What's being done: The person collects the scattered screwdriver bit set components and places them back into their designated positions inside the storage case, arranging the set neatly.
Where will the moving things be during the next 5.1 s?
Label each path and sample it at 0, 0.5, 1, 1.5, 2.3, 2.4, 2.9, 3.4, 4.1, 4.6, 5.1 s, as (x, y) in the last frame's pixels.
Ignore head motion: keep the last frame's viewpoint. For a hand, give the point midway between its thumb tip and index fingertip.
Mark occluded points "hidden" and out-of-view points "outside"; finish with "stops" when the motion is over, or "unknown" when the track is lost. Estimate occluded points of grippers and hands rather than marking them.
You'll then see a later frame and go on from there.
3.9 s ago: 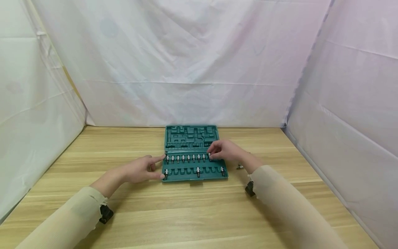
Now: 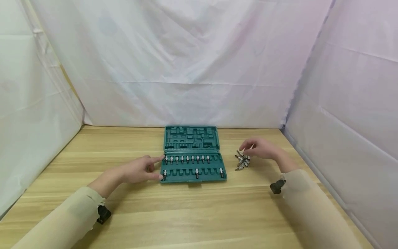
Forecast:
silver screwdriver bit socket: (248, 157) (248, 157) (248, 157) (252, 160) (253, 162) (252, 161) (247, 149) (235, 144) (223, 144) (215, 154) (213, 157)
right hand: (243, 152) (253, 159) (253, 160) (255, 162) (255, 162) (255, 161) (249, 149) (236, 144) (223, 145) (215, 156) (213, 158)

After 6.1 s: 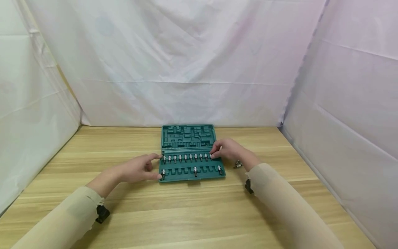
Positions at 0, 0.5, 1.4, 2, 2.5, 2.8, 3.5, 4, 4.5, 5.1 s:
right hand: (212, 157) (210, 152) (210, 152) (209, 152) (212, 149) (230, 143) (249, 156) stops

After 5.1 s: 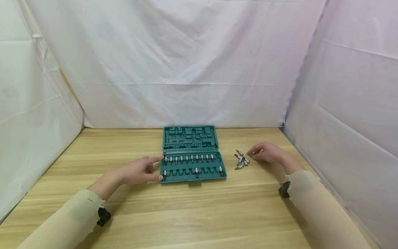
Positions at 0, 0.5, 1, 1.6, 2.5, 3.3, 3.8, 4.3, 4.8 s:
silver screwdriver bit socket: (252, 154) (251, 153) (238, 150) (229, 148) (219, 155) stops
right hand: (252, 157) (252, 155) (240, 150) (230, 149) (219, 154) stops

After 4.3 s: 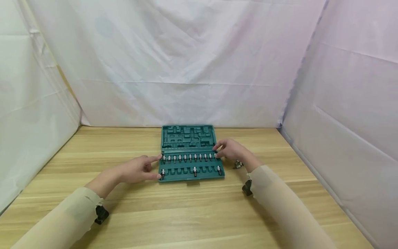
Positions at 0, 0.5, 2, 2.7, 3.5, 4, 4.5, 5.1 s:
silver screwdriver bit socket: hidden hidden (244, 159) (245, 159) (251, 158) (249, 155) (232, 150) (207, 156)
right hand: (215, 154) (215, 154) (247, 158) (249, 160) (252, 161) (250, 157) (232, 151) (208, 156)

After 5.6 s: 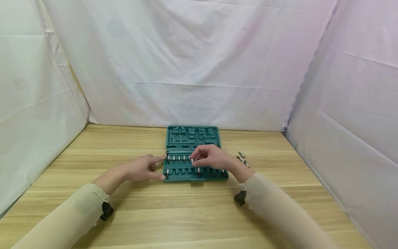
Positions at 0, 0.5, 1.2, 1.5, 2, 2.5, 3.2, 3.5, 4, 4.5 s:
silver screwdriver bit socket: (192, 161) (176, 168) (173, 172) stops
right hand: (192, 163) (175, 170) (173, 174) (172, 174) (172, 174) (172, 175) (170, 169) stops

